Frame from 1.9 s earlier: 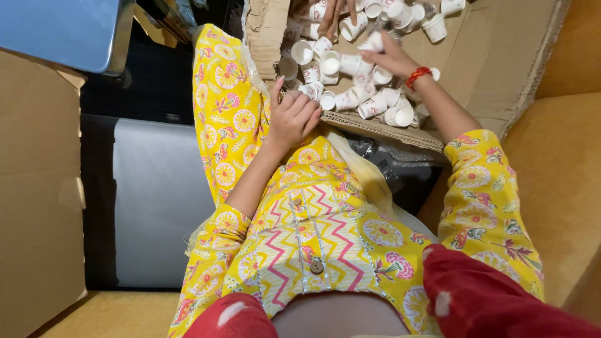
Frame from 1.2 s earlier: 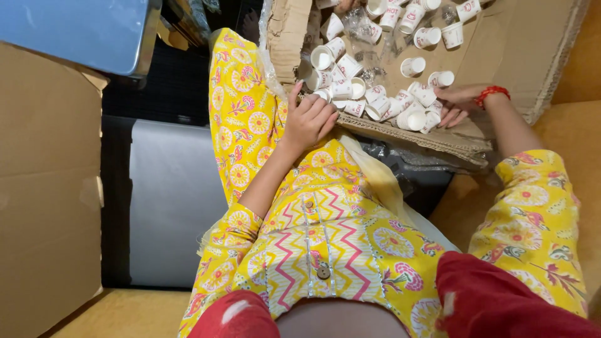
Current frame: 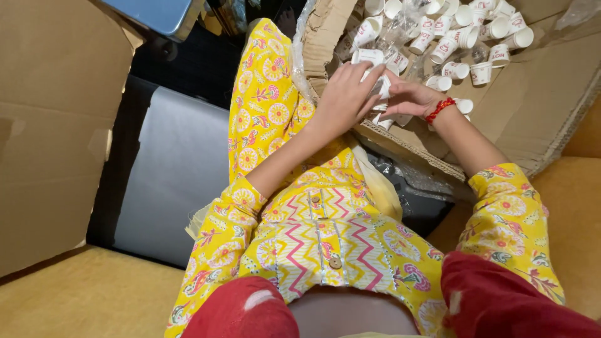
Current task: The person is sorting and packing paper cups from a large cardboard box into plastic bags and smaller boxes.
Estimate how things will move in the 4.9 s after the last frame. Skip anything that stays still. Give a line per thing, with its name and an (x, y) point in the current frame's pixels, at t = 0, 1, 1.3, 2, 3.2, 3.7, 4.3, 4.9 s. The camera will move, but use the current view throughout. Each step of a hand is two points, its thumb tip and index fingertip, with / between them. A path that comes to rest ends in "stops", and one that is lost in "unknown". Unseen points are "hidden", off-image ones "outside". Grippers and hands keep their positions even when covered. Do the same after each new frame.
stack of white paper cups: (368, 60) (357, 61) (360, 80) (357, 89) (365, 91) (364, 88) (362, 83) (369, 75)
left hand: (377, 98)/(380, 69) (361, 98)/(364, 51) (360, 103)/(365, 50) (352, 100)/(367, 74) (358, 97)/(377, 70) (360, 102)/(363, 75) (356, 102)/(366, 64) (354, 98)/(367, 54)
right hand: (390, 83)/(370, 68) (379, 80)/(387, 41) (375, 77)/(376, 66) (361, 101)/(356, 88) (369, 86)/(367, 70) (370, 94)/(375, 85) (383, 72)/(378, 70) (388, 66)/(387, 61)

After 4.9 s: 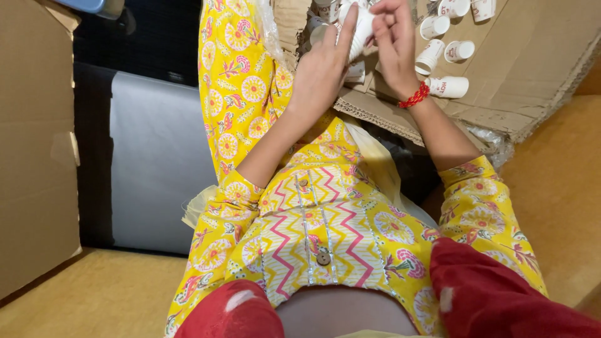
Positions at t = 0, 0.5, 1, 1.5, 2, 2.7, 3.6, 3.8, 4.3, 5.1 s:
stack of white paper cups: (355, 32) (352, 46) (349, 43) (350, 42) (351, 39) (355, 40) (356, 39) (367, 44) (356, 27) (356, 30)
white paper cup with red print: (355, 71) (354, 80) (369, 20) hidden hidden hidden hidden hidden hidden hidden
left hand: (341, 61)/(349, 7) (339, 67)/(357, 23) (330, 58)/(344, 6) (331, 62)/(359, 19) (334, 64)/(353, 18) (336, 64)/(358, 17) (336, 64)/(358, 19) (341, 62)/(383, 23) (334, 60)/(371, 13) (335, 58)/(377, 14)
right hand: (376, 18)/(374, 11) (358, 77)/(358, 55) (382, 21)/(381, 12) (369, 34)/(368, 18) (358, 71)/(350, 65) (377, 35)/(376, 25) (386, 23)/(387, 15) (375, 35)/(375, 31) (393, 18)/(392, 13) (385, 30)/(383, 26)

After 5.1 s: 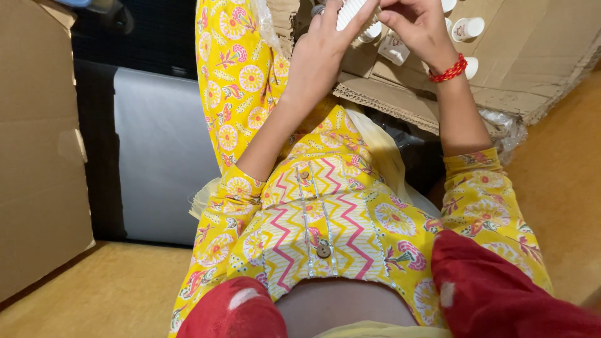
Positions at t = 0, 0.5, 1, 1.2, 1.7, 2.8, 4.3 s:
stack of white paper cups: (352, 13) (355, 13) (353, 13) (352, 11) (357, 19) (357, 17) (327, 53)
white paper cup with red print: (394, 49) (376, 45) (378, 20) (383, 10) hidden hidden hidden
left hand: (332, 45)/outside (338, 45)/outside (337, 47)/outside (333, 46)/outside (343, 47)/outside (355, 46)/outside (328, 91)/(318, 4)
right hand: (384, 11)/(382, 8) (357, 46)/(357, 35) outside/(377, 9) outside outside/(368, 15) (349, 16)/outside (373, 81)/(356, 29)

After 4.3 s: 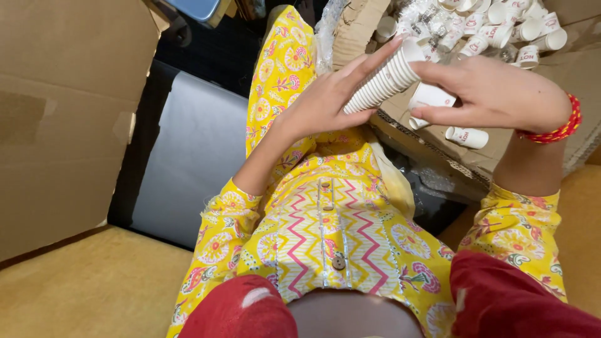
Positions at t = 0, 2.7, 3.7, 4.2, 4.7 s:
stack of white paper cups: (383, 82) outside hidden hidden hidden
left hand: (373, 114)/(390, 42) outside (431, 190)/(448, 132) (285, 129)/(281, 104) (277, 118)/(277, 95)
right hand: (418, 111)/(410, 70) outside outside unknown

